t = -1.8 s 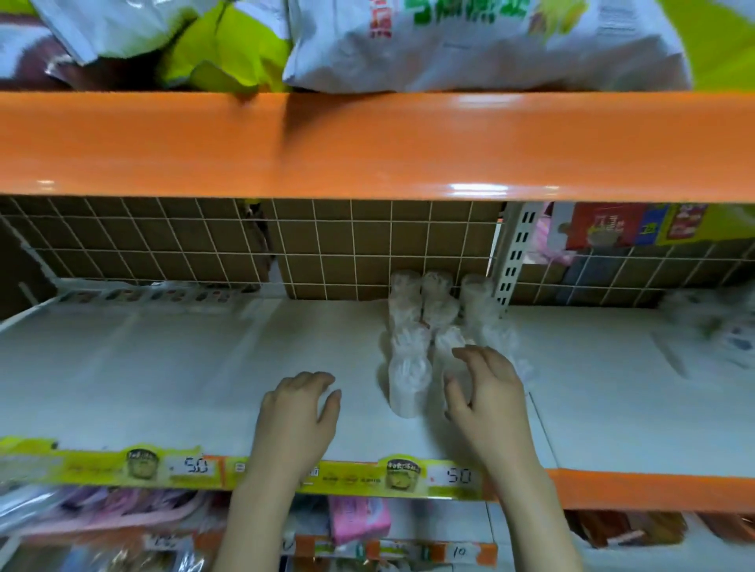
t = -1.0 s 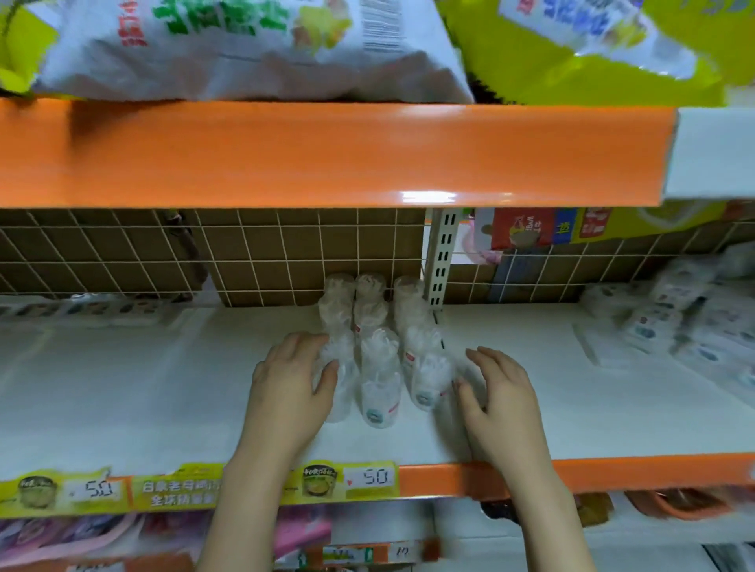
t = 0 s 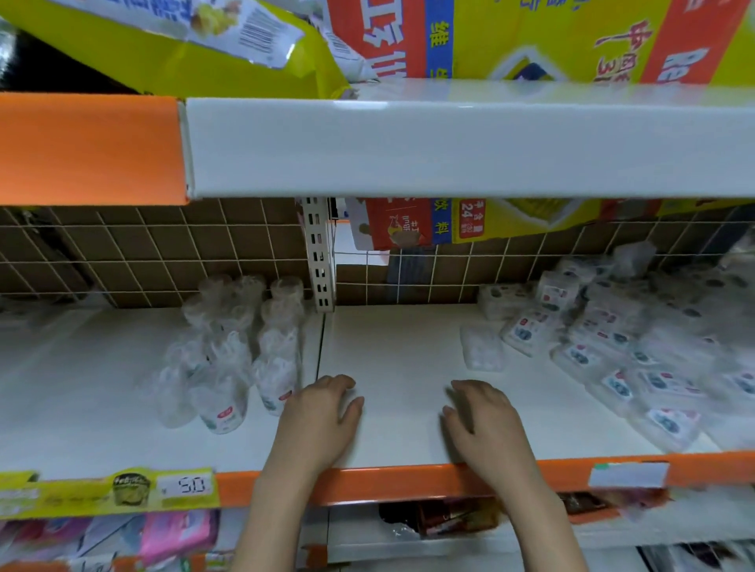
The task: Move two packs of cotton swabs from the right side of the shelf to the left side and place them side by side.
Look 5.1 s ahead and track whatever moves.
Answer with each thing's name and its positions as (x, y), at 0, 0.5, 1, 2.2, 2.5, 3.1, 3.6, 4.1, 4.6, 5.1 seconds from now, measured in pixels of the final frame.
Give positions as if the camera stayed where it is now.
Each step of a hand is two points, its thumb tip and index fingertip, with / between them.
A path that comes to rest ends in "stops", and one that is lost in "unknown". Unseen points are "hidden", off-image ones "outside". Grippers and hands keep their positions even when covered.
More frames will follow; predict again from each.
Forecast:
clear plastic cotton swab box: (678, 348) (678, 348) (678, 348) (678, 348) (678, 348) (684, 359) (743, 341) (735, 340) (672, 325) (537, 354)
clear plastic cotton swab box: hidden (631, 312) (631, 312) (631, 312) (631, 312) (631, 312) (633, 309) (624, 294) (595, 342) (459, 382)
left hand: (361, 389)/(357, 371) (441, 372)/(431, 357) (568, 398)/(542, 383) (693, 350)/(667, 321) (734, 363)/(700, 330) (734, 377)/(679, 349) (738, 328)/(683, 299) (732, 315)/(671, 269) (737, 341)/(644, 289) (546, 408)/(473, 335)
right hand: (446, 405)/(447, 382) (543, 379)/(535, 355) (668, 386)/(642, 371) outside outside outside outside outside (742, 337)/outside (582, 368)/(587, 335)

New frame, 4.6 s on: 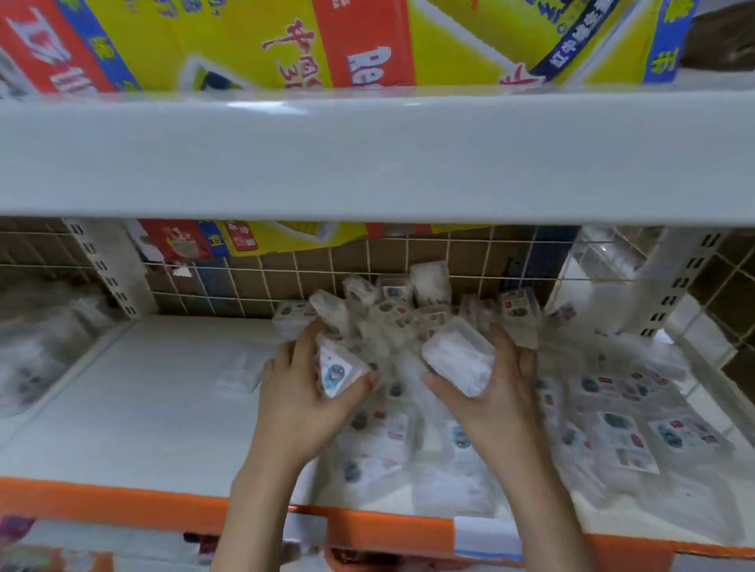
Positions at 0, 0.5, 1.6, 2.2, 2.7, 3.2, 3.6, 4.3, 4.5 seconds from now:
clear plastic cotton swab box: (460, 357) (260, 377) (22, 360) outside outside outside outside outside outside
clear plastic cotton swab box: (339, 369) (167, 399) outside outside outside outside outside outside outside
left hand: (373, 380)/(329, 313) (185, 436)/(148, 351) outside outside outside outside outside outside outside
right hand: (424, 376)/(484, 317) (246, 396)/(256, 360) outside/(10, 345) outside outside outside outside outside outside

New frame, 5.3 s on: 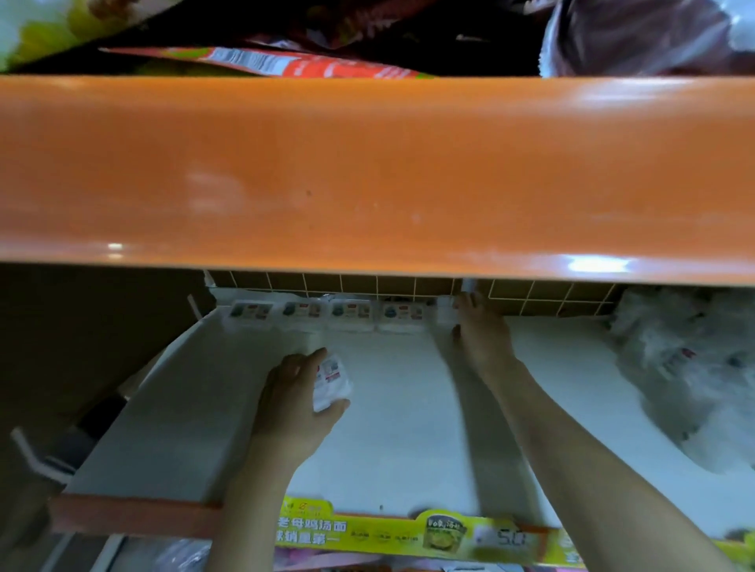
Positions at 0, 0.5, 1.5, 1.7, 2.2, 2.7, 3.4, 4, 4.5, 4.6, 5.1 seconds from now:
clear plastic cotton swab box: (329, 381) (308, 381) (242, 345) (243, 342) (241, 343) (241, 343) (241, 343) hidden hidden hidden hidden
left hand: (348, 404)/(323, 354) (317, 399)/(299, 352) (224, 363)/(256, 332) (230, 360)/(255, 329) (314, 382)/(312, 353) (526, 460)/(507, 445) (534, 428)/(501, 402) outside/(751, 416) outside/(747, 388) outside/(750, 386) outside
right hand: (463, 321)/(459, 291) (423, 347)/(429, 335) (340, 385)/(351, 379) (339, 384)/(350, 378) (373, 389)/(377, 368) (579, 457)/(575, 431) (672, 417)/(649, 387) outside outside outside outside

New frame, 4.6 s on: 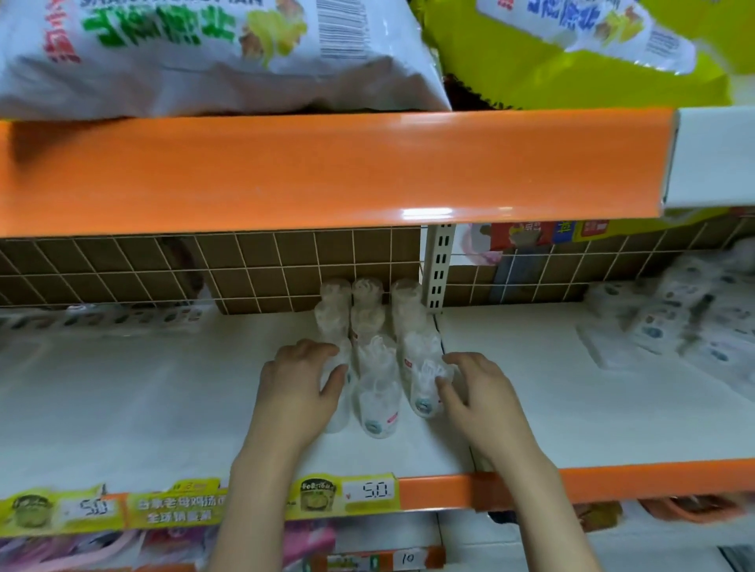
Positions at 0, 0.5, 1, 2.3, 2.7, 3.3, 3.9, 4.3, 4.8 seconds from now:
left hand: (344, 364)/(335, 353) (456, 350)/(434, 347) (604, 393)/(554, 381) outside/(727, 384) outside outside outside outside outside
right hand: (441, 380)/(443, 359) (544, 382)/(525, 360) (645, 391)/(628, 373) outside outside outside outside outside outside

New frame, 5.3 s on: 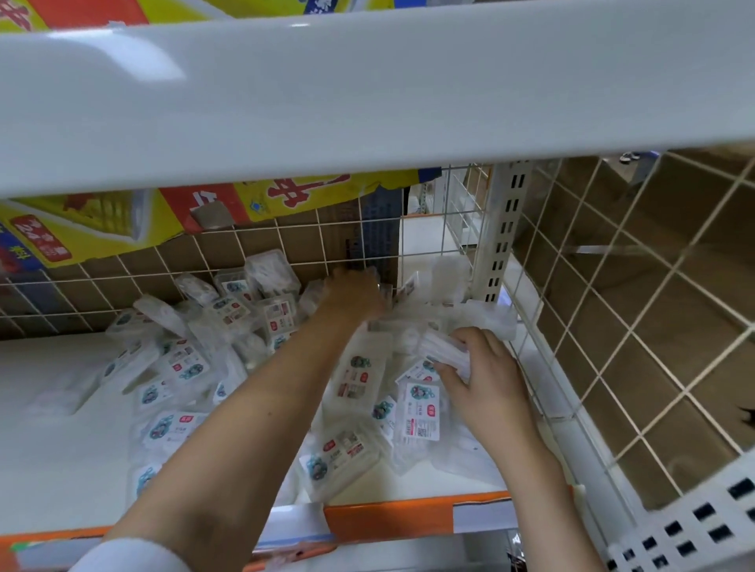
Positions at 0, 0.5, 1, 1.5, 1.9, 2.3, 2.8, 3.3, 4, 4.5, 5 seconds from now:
clear plastic cotton swab box: (446, 353) (420, 341) (283, 353) (60, 416) (56, 403) (106, 385) (4, 406) outside outside outside outside
clear plastic cotton swab box: (373, 289) (364, 265) (167, 365) outside outside outside outside outside outside outside outside
left hand: (387, 296)/(370, 280) (360, 280)/(353, 271) (177, 373)/(149, 361) outside outside outside outside outside outside outside outside
right hand: (441, 363)/(448, 338) (416, 351)/(424, 327) (273, 365)/(283, 331) (43, 422)/(76, 384) (50, 419)/(63, 386) (110, 405)/(103, 371) (12, 421)/(2, 398) outside outside outside outside

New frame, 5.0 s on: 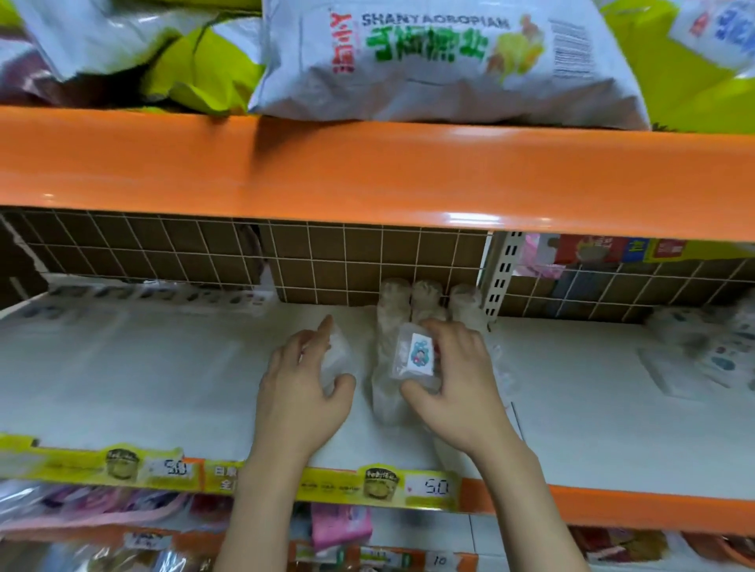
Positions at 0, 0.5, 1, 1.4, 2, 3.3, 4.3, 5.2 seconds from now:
clear plastic cotton swab box: (416, 356) (352, 337) (174, 359) (191, 365) (166, 358) (93, 336) (93, 314) (110, 318)
clear plastic cotton swab box: (334, 357) (283, 358) (121, 369) (142, 373) (111, 360) (88, 317) stops
left hand: (344, 376)/(328, 318) (308, 349)/(275, 318) (122, 376)/(125, 346) (137, 386)/(154, 346) (109, 372)/(117, 334) (52, 359)/(70, 349) (28, 357)/(71, 342) (117, 384)/(133, 377)
right hand: (405, 377)/(413, 324) (353, 361)/(367, 309) (184, 384)/(222, 330) (203, 387)/(240, 337) (184, 383)/(212, 334) (110, 361)/(151, 318) (114, 348)/(134, 319) (227, 403)/(252, 384)

